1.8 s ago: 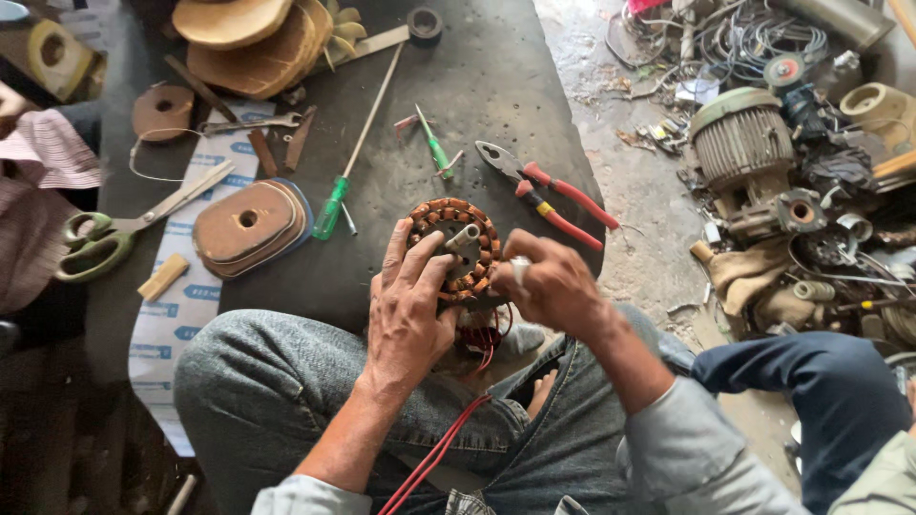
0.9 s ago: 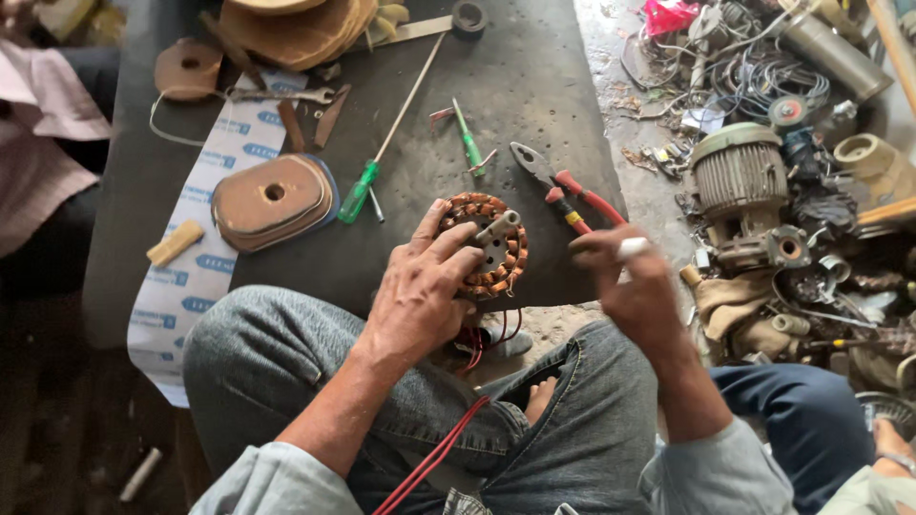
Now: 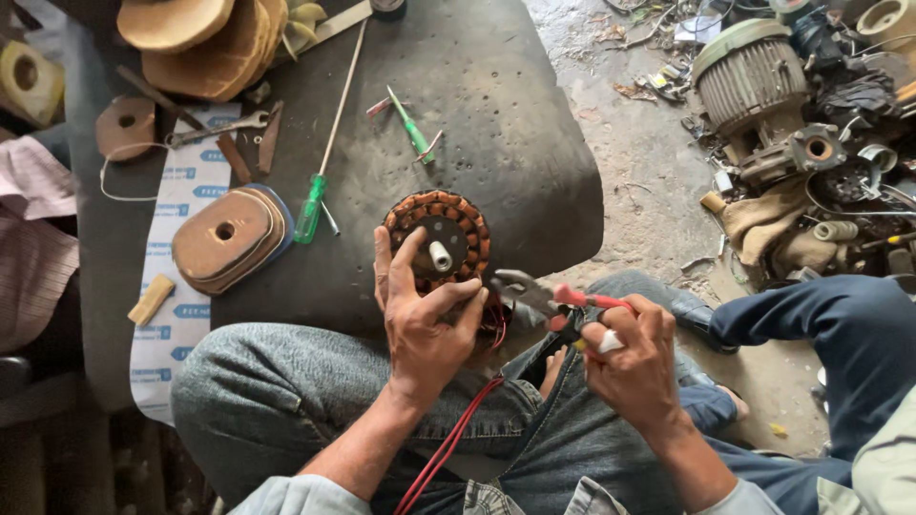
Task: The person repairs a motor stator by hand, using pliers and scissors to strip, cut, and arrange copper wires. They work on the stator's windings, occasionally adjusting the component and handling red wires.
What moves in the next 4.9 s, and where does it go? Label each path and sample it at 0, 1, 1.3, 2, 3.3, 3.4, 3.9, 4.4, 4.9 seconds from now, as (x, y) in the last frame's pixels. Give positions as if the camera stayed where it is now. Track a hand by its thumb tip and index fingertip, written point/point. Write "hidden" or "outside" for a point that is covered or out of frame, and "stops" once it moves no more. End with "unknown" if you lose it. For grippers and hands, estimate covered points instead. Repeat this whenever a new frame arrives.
round motor stator with copper windings: (435, 243) (438, 247) (456, 241) (444, 240) (438, 243) stops
red-handled pliers: (561, 305) (602, 237) (549, 140) (524, 141) stops
left hand: (483, 297)/(479, 286) (476, 293)/(439, 258) (466, 306)/(437, 241) (457, 298)/(447, 267) (453, 300)/(431, 257) (454, 302)/(433, 257) (456, 305)/(467, 298) (469, 302)/(468, 284) (472, 296)/(468, 285)
right hand: (590, 347)/(587, 333) (588, 286)/(591, 296) (551, 195)/(563, 160) (490, 290)/(488, 265) (495, 286)/(492, 282) (494, 287)/(491, 285) (493, 278)/(490, 273) (492, 287)/(483, 290) (490, 274)/(484, 300)

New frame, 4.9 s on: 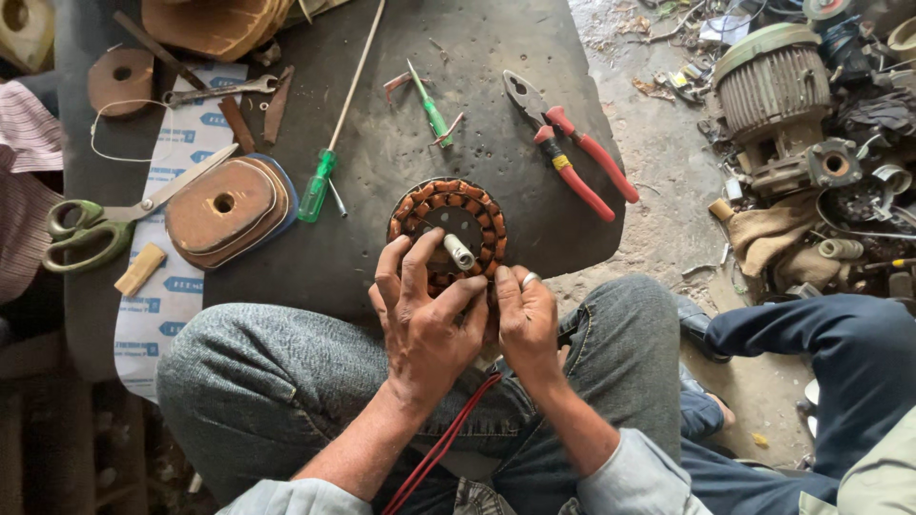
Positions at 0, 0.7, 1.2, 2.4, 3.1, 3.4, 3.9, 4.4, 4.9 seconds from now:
red-handled pliers: (555, 133) (555, 133) (555, 133) (550, 155) (542, 375) (521, 368) (507, 366) stops
right hand: (502, 273)/(493, 300) (503, 296)/(509, 284) (494, 292)/(489, 298) (556, 201)/(577, 169) (558, 434)/(527, 395) (538, 428)/(497, 386) (511, 426)/(483, 389) (507, 427)/(489, 398) (516, 427)/(504, 408)

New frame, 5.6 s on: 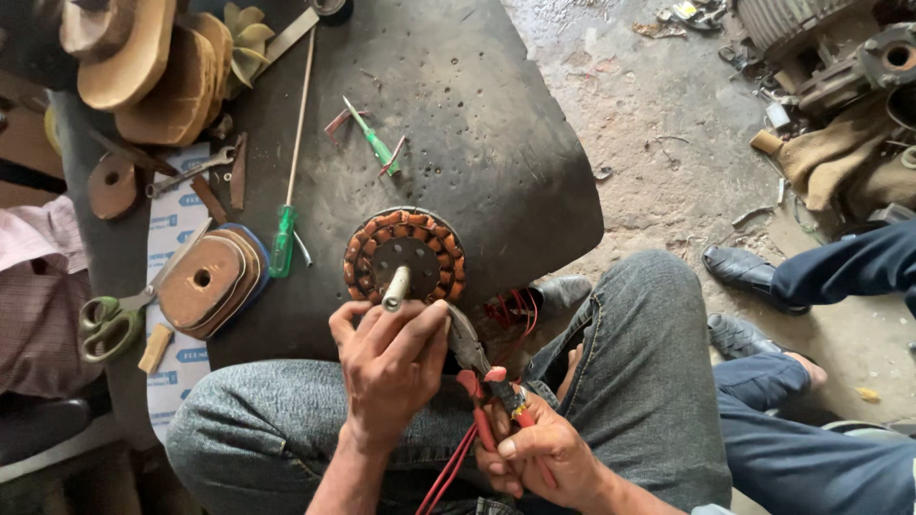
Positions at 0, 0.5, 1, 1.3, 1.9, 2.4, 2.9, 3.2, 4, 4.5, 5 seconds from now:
red-handled pliers: (487, 386) (481, 388) (485, 384) (486, 383) (487, 385) (488, 382) (488, 381) (493, 381) (503, 372) (502, 374) (560, 351)
left hand: (444, 319)/(440, 306) (447, 314)/(440, 308) (444, 318)/(439, 309) (441, 321)/(437, 310) (437, 322)/(433, 309) (443, 319)/(436, 303) (444, 314)/(439, 303) (440, 314)/(441, 303) (429, 313)/(440, 303) (423, 314)/(433, 296) (441, 321)/(435, 301)
right hand: (510, 445)/(485, 407) (505, 452)/(485, 424) (509, 448)/(485, 412) (510, 451)/(482, 403) (504, 447)/(503, 419) (512, 442)/(481, 389) (519, 439)/(504, 416) (526, 434)/(510, 409) (532, 425)/(508, 386) (536, 433)/(491, 377) (586, 393)/(578, 391)

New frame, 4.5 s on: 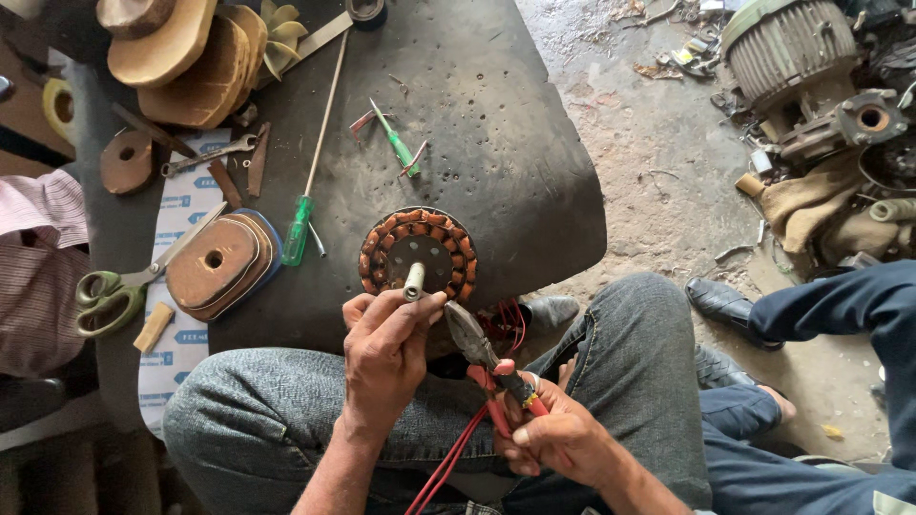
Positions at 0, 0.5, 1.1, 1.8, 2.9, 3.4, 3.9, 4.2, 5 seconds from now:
red-handled pliers: (497, 378) (559, 353) (543, 331) (500, 382) (486, 382) (496, 381) (564, 133) (552, 115) (552, 115)
left hand: (428, 311)/(440, 295) (445, 320)/(442, 299) (453, 316)/(445, 306) (451, 312)/(439, 300) (443, 314)/(436, 306) (427, 308)/(426, 296) (451, 319)/(442, 299) stops
right hand: (526, 437)/(483, 381) (575, 402)/(569, 399) (558, 370)/(555, 352) (535, 451)/(502, 418) (506, 447)/(470, 384) (511, 452)/(476, 401) (545, 207)/(559, 170) (463, 333)/(463, 302) (491, 293)/(485, 311)

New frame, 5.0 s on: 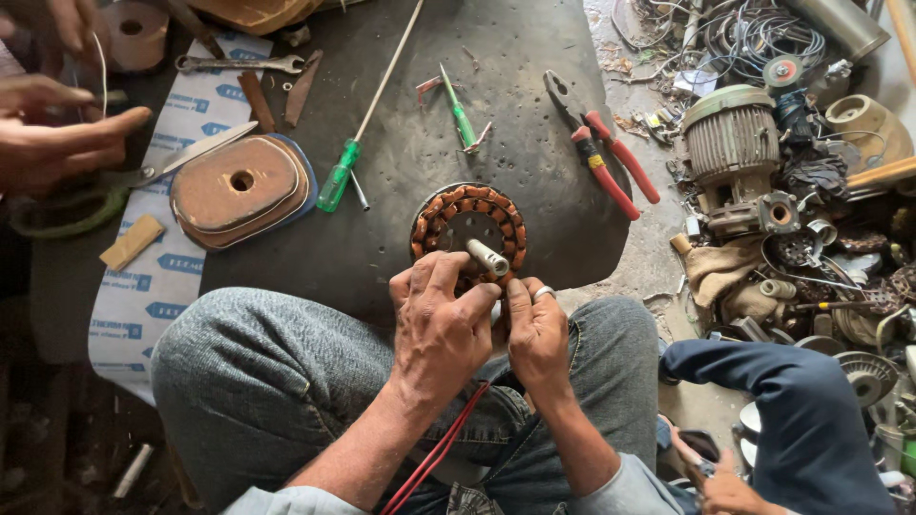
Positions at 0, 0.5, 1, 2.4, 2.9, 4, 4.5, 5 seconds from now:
round motor stator with copper windings: (468, 239) (469, 238) (478, 236) (480, 235) (480, 235) (494, 252) (487, 253) (485, 256)
left hand: (490, 306)/(496, 285) (492, 303)/(501, 282) (502, 301)/(508, 282) (501, 302)/(508, 282) (497, 303)/(509, 282) (518, 317)/(524, 299) (512, 318)/(522, 295) (513, 325)/(516, 298)
right hand: (516, 286)/(502, 302) (519, 297)/(525, 291) (516, 288)/(506, 294) (523, 286)/(505, 303) (517, 294)/(500, 304) (515, 303)/(528, 294) (516, 301)/(534, 291) (517, 304)/(526, 286)

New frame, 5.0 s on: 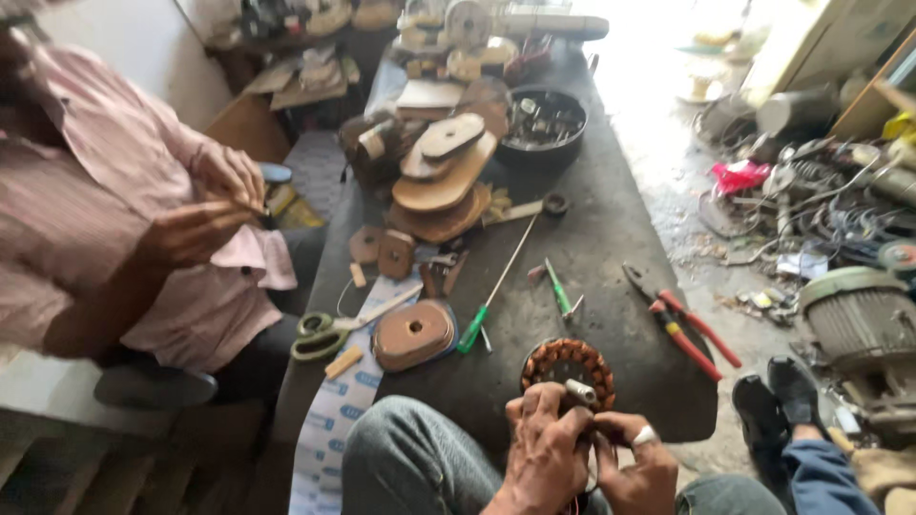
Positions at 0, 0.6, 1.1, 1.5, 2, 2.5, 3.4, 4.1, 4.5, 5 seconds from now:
round motor stator with copper windings: (567, 381) (548, 375) (548, 375) (548, 375) (548, 375) (530, 358) stops
green-handled scissors: (351, 323) (331, 326) (327, 313) (553, 469) outside (614, 446) (574, 447) (563, 446) (569, 438) (567, 436)
left hand: (591, 441)/(592, 415) (313, 338)/(302, 313) (308, 330)/(302, 323) (530, 472)/(534, 463) outside (548, 432)/(540, 393) (553, 405)/(551, 394) (543, 405)/(552, 395) stops
right hand: (598, 434)/(605, 415) (696, 483)/(699, 459) outside/(661, 505) outside/(591, 471) outside/(640, 483) (616, 455)/(628, 430) (570, 445)/(603, 439) (565, 445)/(602, 414) stops

